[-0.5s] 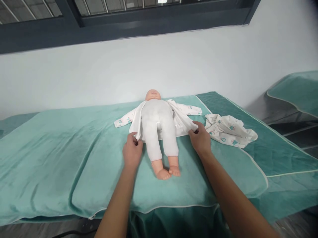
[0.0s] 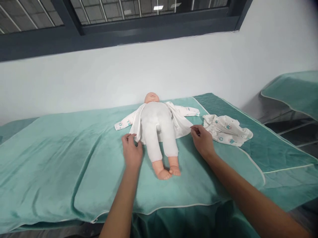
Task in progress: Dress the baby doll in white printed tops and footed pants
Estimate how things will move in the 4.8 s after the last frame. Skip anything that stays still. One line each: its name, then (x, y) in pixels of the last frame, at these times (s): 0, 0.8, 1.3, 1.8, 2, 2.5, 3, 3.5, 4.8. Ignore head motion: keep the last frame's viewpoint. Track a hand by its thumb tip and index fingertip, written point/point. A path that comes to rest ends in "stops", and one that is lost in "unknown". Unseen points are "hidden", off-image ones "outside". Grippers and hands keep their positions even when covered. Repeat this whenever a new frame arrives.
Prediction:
white printed baby pants: (227, 130) (195, 150) hidden hidden (169, 219) (159, 196) (164, 171) (170, 164) (167, 158)
white printed baby top: (179, 119) (176, 113) stops
left hand: (139, 142)/(137, 135) (159, 144)/(157, 132) unknown
right hand: (194, 130)/(191, 129) (188, 141)/(200, 139) unknown

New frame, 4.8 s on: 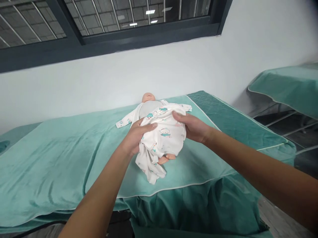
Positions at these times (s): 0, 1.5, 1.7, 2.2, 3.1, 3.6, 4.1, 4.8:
white printed baby pants: (160, 139) (160, 147) (160, 143) (158, 141) (157, 136) (155, 137) stops
left hand: (159, 127)/(160, 120) (166, 129)/(162, 132) (165, 125)/(161, 127) (154, 121)/(154, 125) (151, 127)/(153, 125) (149, 123)/(148, 125) (148, 121)/(146, 125) (155, 124)/(151, 125)
right hand: (171, 114)/(160, 116) (173, 128)/(172, 129) (171, 124)/(171, 125) (169, 123)/(171, 123) (153, 117)/(158, 119) (153, 121)/(155, 121) (156, 127)/(153, 124) (152, 119)/(154, 122)

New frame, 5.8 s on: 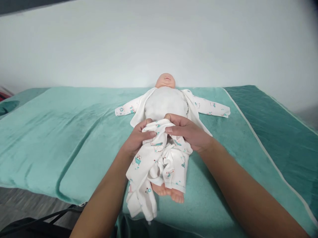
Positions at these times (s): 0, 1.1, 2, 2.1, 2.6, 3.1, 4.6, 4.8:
white printed baby pants: (159, 159) (158, 159) (159, 158) (160, 157) (163, 154) (163, 161) (169, 191) (167, 192)
left hand: (157, 134)/(150, 131) (153, 126)/(150, 126) (153, 130)/(150, 129) (153, 127)/(155, 126) (155, 136)/(157, 130) (151, 131)/(150, 128) (155, 208)/(151, 203) (147, 199)/(146, 190)
right hand: (164, 132)/(168, 130) (155, 149)/(151, 139) (155, 150)/(151, 142) (157, 137)/(154, 134) (158, 126)/(156, 129) (155, 145)/(147, 138) (162, 174)/(170, 165) (161, 178)/(169, 165)

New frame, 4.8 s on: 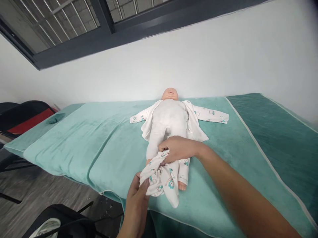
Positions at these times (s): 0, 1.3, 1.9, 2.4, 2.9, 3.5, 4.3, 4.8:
white printed baby pants: (166, 176) (165, 168) (163, 159) (165, 158) (165, 156) (166, 156) (166, 152) (166, 152)
left hand: (151, 177)/(151, 175) (148, 155)/(150, 154) (148, 130)/(149, 132) (148, 151)/(146, 163) (150, 150)/(146, 160) (147, 142)/(148, 147) (148, 116)/(147, 118) (135, 117)/(133, 116)
right hand: (161, 165)/(169, 157) (160, 159)/(162, 153) (160, 144)/(157, 139) (161, 136)/(164, 136) (159, 138)/(161, 138) (159, 135)/(163, 137) (188, 117)/(189, 117) (192, 120)/(195, 122)

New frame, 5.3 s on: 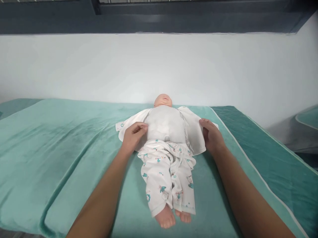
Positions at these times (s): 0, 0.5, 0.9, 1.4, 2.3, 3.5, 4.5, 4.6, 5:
white printed baby pants: (168, 172) (168, 173) (169, 176) (167, 173) (168, 172) (169, 163) (168, 161) (167, 161) (167, 156)
left hand: (147, 128)/(147, 127) (153, 142)/(152, 146) (154, 153)/(156, 150) (155, 141)/(148, 142) (167, 147)/(159, 147) (149, 126)/(146, 127) (154, 127)/(149, 127) (153, 124)/(148, 126) (150, 115)/(146, 118)
right hand: (200, 121)/(201, 124) (203, 126)/(204, 122) (173, 146)/(177, 149) (171, 154)/(175, 152) (172, 138)/(168, 141) (191, 126)/(192, 128) (184, 127)/(183, 128) (183, 126)/(183, 127) (179, 120)/(182, 122)

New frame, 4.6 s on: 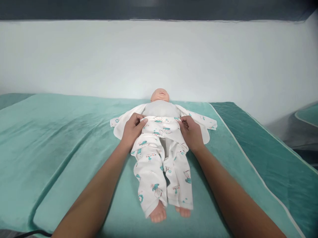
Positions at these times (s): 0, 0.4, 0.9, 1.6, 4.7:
white printed baby pants: (162, 159) (163, 153) (163, 155) (163, 154) (166, 153)
left hand: (148, 121)/(143, 122) (145, 111)/(141, 114) (147, 116)/(142, 123) (147, 123)/(146, 126) (147, 120)/(152, 124)
right hand: (179, 122)/(179, 124) (175, 116)/(179, 118) (179, 117)/(182, 121) (181, 137)/(178, 132) unknown

